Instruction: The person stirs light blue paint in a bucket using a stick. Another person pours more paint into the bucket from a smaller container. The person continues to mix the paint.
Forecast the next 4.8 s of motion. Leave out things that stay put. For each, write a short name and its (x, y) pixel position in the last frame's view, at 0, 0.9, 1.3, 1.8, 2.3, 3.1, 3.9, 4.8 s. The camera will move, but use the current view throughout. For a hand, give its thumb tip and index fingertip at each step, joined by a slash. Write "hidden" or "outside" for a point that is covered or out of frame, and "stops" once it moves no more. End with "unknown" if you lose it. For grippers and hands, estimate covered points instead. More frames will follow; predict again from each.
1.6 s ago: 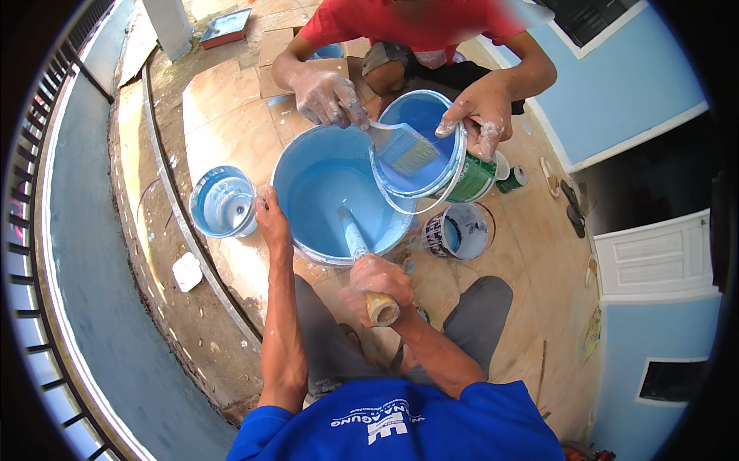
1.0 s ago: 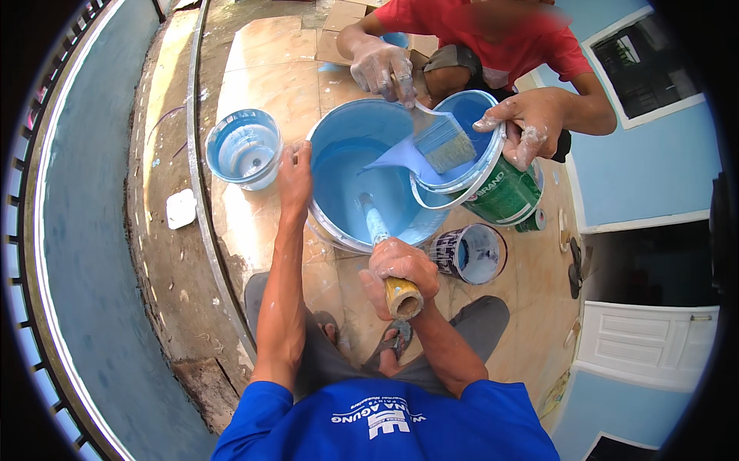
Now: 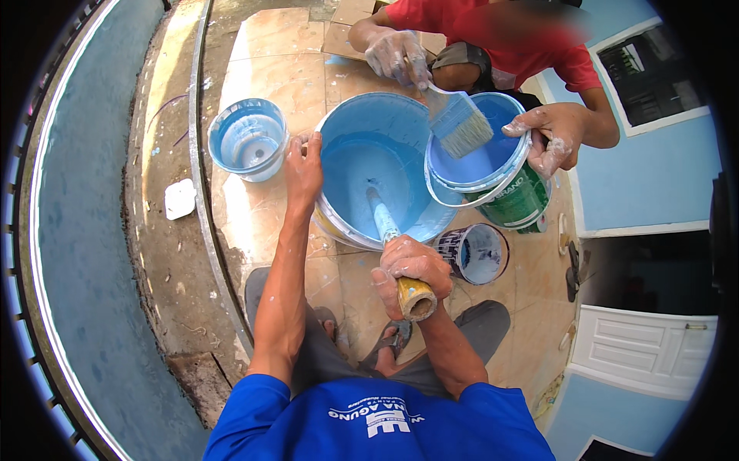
paint-coated bamboo stirring stick: (393, 240) (387, 240) (384, 238) (382, 236) (382, 235) (384, 242) (402, 184) (382, 202)
right hand: (374, 268)/(393, 270) (362, 276)/(383, 277) (360, 276)/(381, 276) (363, 274)/(381, 277) (359, 278)/(378, 278) (365, 280)/(383, 283) (408, 172)/(420, 183) (381, 200)/(396, 206)

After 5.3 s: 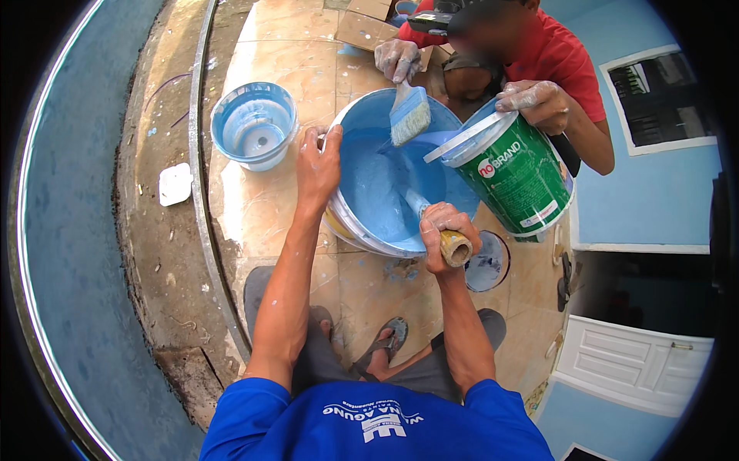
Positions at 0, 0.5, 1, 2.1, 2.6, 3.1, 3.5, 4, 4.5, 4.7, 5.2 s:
paint-coated bamboo stirring stick: (431, 219) (411, 224) (383, 181) (403, 153) (418, 198) (413, 157) (407, 194) (407, 139) (435, 185) (400, 162) (431, 168)
large white bucket of light blue paint: (402, 174) (399, 174) (399, 172) (402, 170) (400, 171) (401, 171) (399, 172) (401, 172) (398, 172) (401, 174) (387, 169)
left hand: (335, 127)/(329, 133) (333, 127)/(328, 132) (333, 125)/(329, 129) (333, 125)/(329, 131) (333, 126)/(327, 131) (335, 126)/(329, 131) (336, 128)/(328, 131) (337, 127)/(331, 130) (332, 125)/(327, 130) (327, 128)/(324, 134) (310, 123)/(308, 126)
right hand: (420, 220)/(433, 227) (399, 211)/(414, 220) (368, 173)/(382, 180) (398, 139)/(412, 149) (422, 178)/(437, 184) (422, 138)/(433, 150) (404, 171)/(419, 179) (427, 103)/(436, 113) (438, 152)/(453, 160) (398, 131)/(409, 137) (403, 174)/(420, 174)

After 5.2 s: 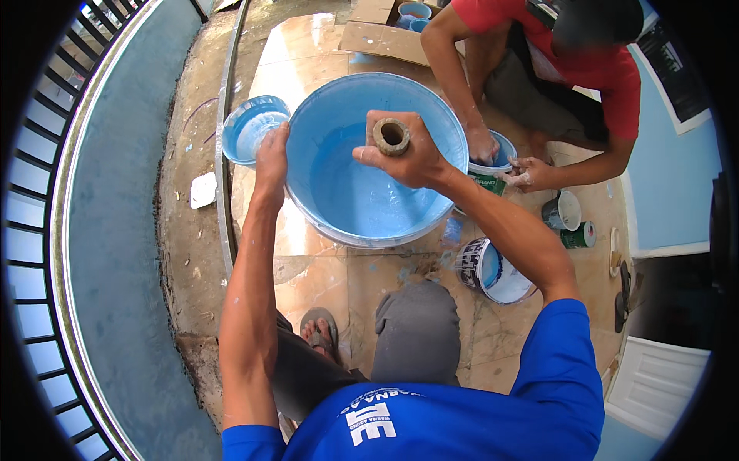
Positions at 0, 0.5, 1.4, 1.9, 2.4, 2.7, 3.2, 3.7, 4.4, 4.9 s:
paint-coated bamboo stirring stick: (388, 143) (332, 139) (381, 192) (387, 137) (399, 167) (369, 189) (367, 123) (387, 157) (383, 144) (341, 128)
left hand: (283, 122)/(292, 127) (290, 115)/(300, 120) (301, 111)/(306, 129) (300, 111)/(305, 130) (301, 111)/(306, 132) (301, 111)/(306, 131) (300, 110)/(305, 133) (296, 113)/(303, 131) (301, 111)/(305, 135) (302, 110)/(307, 134)
right hand: (353, 153)/(376, 152) (292, 142)/(313, 143) (392, 174)/(413, 178) (391, 106)/(407, 113) (397, 149)/(415, 155) (361, 165)/(380, 170) (346, 109)/(364, 115) (388, 136)/(406, 144) (370, 96)/(382, 107) (326, 104)/(343, 113)

